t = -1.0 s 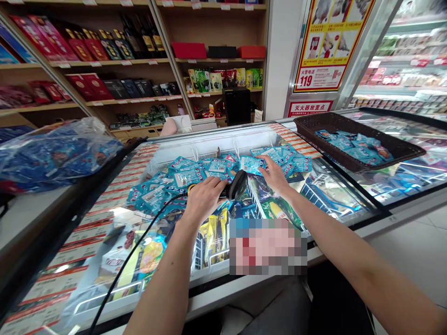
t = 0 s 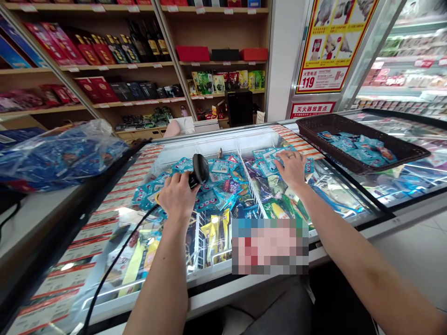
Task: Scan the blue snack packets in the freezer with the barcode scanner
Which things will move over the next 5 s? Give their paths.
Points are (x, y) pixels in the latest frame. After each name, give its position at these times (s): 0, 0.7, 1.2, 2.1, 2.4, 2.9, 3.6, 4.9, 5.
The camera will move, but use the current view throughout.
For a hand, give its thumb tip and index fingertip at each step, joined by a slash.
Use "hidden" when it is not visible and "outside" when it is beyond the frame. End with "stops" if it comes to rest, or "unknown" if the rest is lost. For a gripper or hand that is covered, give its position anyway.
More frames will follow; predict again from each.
black barcode scanner: (198, 172) (192, 173) (193, 172) (209, 174) (228, 181) (234, 185) (234, 184) (219, 177) (217, 175)
blue snack packet: hidden (219, 168) (229, 171) (242, 168) (256, 164) (255, 164) (254, 164) (278, 156) (277, 156)
left hand: (199, 184)/(191, 174) (194, 183)/(186, 175) (195, 184)/(187, 174) (207, 186)/(202, 176) (221, 193)/(220, 180) (227, 196)/(228, 183) (227, 196)/(228, 183) (213, 187)/(212, 176) (212, 187)/(210, 176)
right hand: (278, 161)/(278, 155) (234, 181)/(228, 169) (235, 185)/(232, 178) (248, 164)/(254, 167) (265, 162)/(270, 170) (265, 161)/(268, 168) (264, 162)/(267, 168) (278, 159)/(283, 153) (276, 160)/(280, 154)

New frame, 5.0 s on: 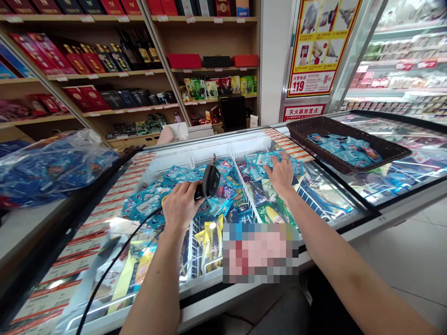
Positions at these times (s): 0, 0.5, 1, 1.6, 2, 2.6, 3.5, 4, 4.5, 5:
black barcode scanner: (208, 183) (197, 176) (188, 182) (198, 185) (207, 188) (217, 194) (219, 194) (219, 195) (214, 191) (208, 188)
blue snack packet: hidden hidden (212, 182) (225, 181) (237, 178) (240, 175) (239, 175) (239, 175) (240, 173) (258, 165)
left hand: (203, 195)/(201, 184) (194, 189)/(191, 179) (186, 194)/(181, 185) (195, 196)/(191, 185) (201, 199)/(199, 187) (210, 204)/(211, 191) (212, 204)/(211, 193) (212, 204)/(212, 192) (206, 203)/(207, 190) (201, 199)/(201, 187)
right hand: (266, 165)/(270, 159) (252, 171)/(251, 161) (225, 196)/(220, 185) (233, 187)/(234, 175) (241, 183)/(242, 171) (246, 178)/(245, 170) (247, 176)/(246, 169) (247, 176)/(246, 169) (248, 174)/(244, 166) (255, 171)/(262, 161)

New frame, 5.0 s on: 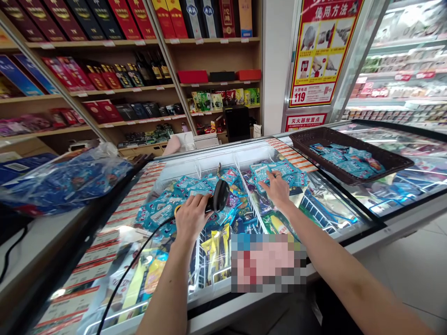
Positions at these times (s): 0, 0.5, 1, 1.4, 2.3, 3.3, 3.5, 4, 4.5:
black barcode scanner: (218, 198) (218, 203) (205, 216) (196, 225) (221, 223) (226, 222) (227, 223) (226, 222) (221, 217)
blue snack packet: hidden hidden (198, 198) (200, 197) (243, 189) (242, 191) (242, 191) (250, 187) (251, 186)
left hand: (211, 209)/(211, 196) (211, 215)/(212, 200) (197, 232)/(199, 214) (191, 239)/(190, 222) (212, 238)/(213, 222) (217, 237)/(219, 222) (218, 237)/(219, 222) (220, 238)/(218, 223) (218, 233)/(215, 218)
right hand: (261, 181)/(267, 171) (260, 187)/(257, 183) (239, 194)/(235, 188) (210, 201)/(213, 188) (253, 190)/(253, 188) (253, 190)/(252, 189) (253, 190)/(252, 188) (259, 188)/(257, 179) (254, 190)/(255, 182)

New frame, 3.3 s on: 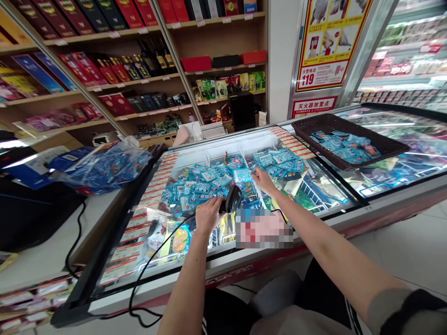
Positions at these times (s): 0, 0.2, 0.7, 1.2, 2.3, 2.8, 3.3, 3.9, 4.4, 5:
black barcode scanner: (230, 200) (231, 201) (230, 200) (226, 196) (205, 189) (213, 191) (224, 195) (231, 196) stops
blue snack packet: hidden hidden hidden hidden hidden (236, 180) (242, 177) (250, 172) (247, 176) (248, 176)
left hand: (223, 211)/(225, 200) (224, 211)/(225, 200) (225, 211)/(224, 201) (224, 208)/(221, 197) (206, 200)/(199, 192) (213, 202)/(207, 193) (221, 206)/(218, 196) (227, 207)/(226, 197) (230, 206)/(227, 196) (231, 205)/(228, 196)
right hand: (252, 175)/(252, 174) (252, 175)/(252, 174) (258, 173)/(256, 166) (253, 175)/(255, 168) (227, 185)/(227, 181) (234, 187)/(238, 177) unknown

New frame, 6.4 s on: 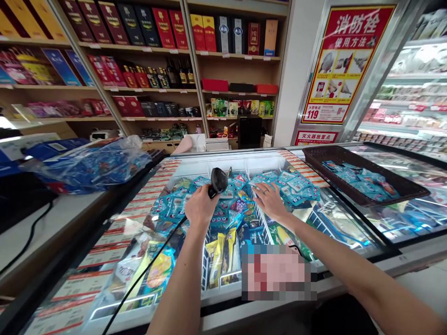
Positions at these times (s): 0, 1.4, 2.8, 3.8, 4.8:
black barcode scanner: (217, 183) (238, 196) (225, 190) (219, 190) (232, 194)
left hand: (219, 193)/(213, 188) (234, 206)/(232, 197) (222, 200)/(218, 193) (218, 200)/(212, 193) (227, 204)/(225, 195)
right hand: (256, 198)/(252, 190) (267, 183)/(270, 182) (264, 186)/(267, 176) (250, 194)/(247, 186) (255, 194)/(256, 181)

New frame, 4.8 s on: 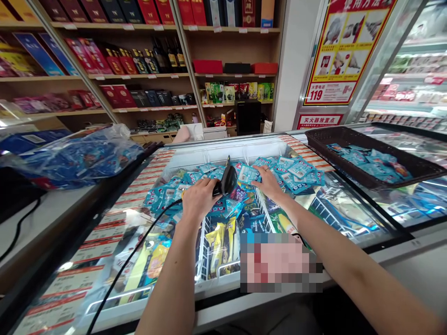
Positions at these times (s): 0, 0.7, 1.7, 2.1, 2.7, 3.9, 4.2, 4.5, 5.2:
black barcode scanner: (226, 182) (233, 191) (234, 191) (234, 190) (220, 178) (215, 179) (215, 178) (217, 179) (223, 180)
blue snack packet: (248, 175) (252, 173) (252, 172) (252, 172) (259, 173) hidden hidden hidden hidden
left hand: (221, 193)/(218, 183) (226, 201)/(226, 190) (227, 201)/(227, 190) (227, 200)/(226, 191) (217, 190)/(213, 181) (214, 190)/(208, 182) (214, 191)/(208, 182) (216, 191)/(210, 182) (219, 192)/(216, 182)
right hand: (252, 181)/(253, 167) (259, 175)/(257, 167) (260, 174)/(258, 166) (260, 174)/(259, 165) (251, 182)/(248, 175) (243, 191)/(237, 179) (245, 186)/(243, 182) (247, 184)/(249, 173) (252, 182)/(251, 164)

